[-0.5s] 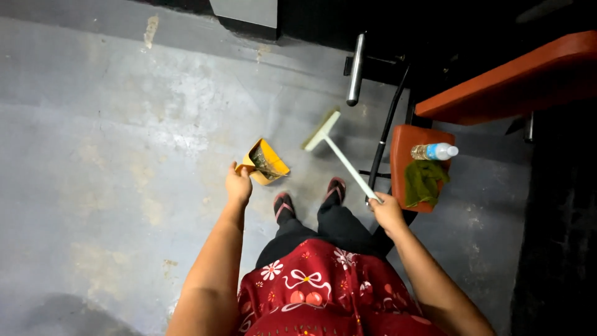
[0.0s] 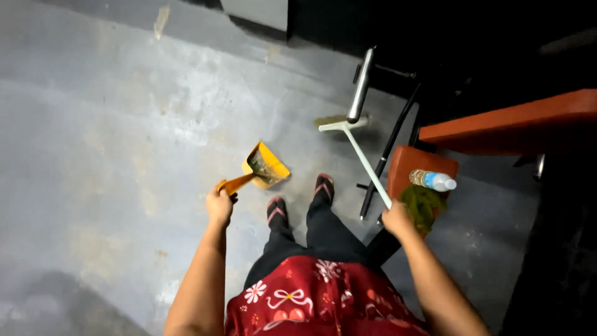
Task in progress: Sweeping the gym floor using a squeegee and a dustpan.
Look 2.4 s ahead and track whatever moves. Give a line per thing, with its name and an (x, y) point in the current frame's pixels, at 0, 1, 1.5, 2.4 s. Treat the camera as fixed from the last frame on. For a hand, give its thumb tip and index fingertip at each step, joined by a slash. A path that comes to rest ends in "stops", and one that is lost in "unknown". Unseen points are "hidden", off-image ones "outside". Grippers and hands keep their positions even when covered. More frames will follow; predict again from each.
yellow long-handled dustpan: (264, 167) (278, 153) (266, 159) (187, 158)
white squeegee: (358, 151) (371, 122) (276, 137) (226, 133)
left hand: (224, 187)/(227, 178) (247, 197)/(245, 191) (237, 195)/(238, 191) (171, 192)/(176, 187)
right hand: (384, 207)/(390, 204) (367, 144)/(368, 149) (336, 170)/(335, 163) (274, 156)/(274, 147)

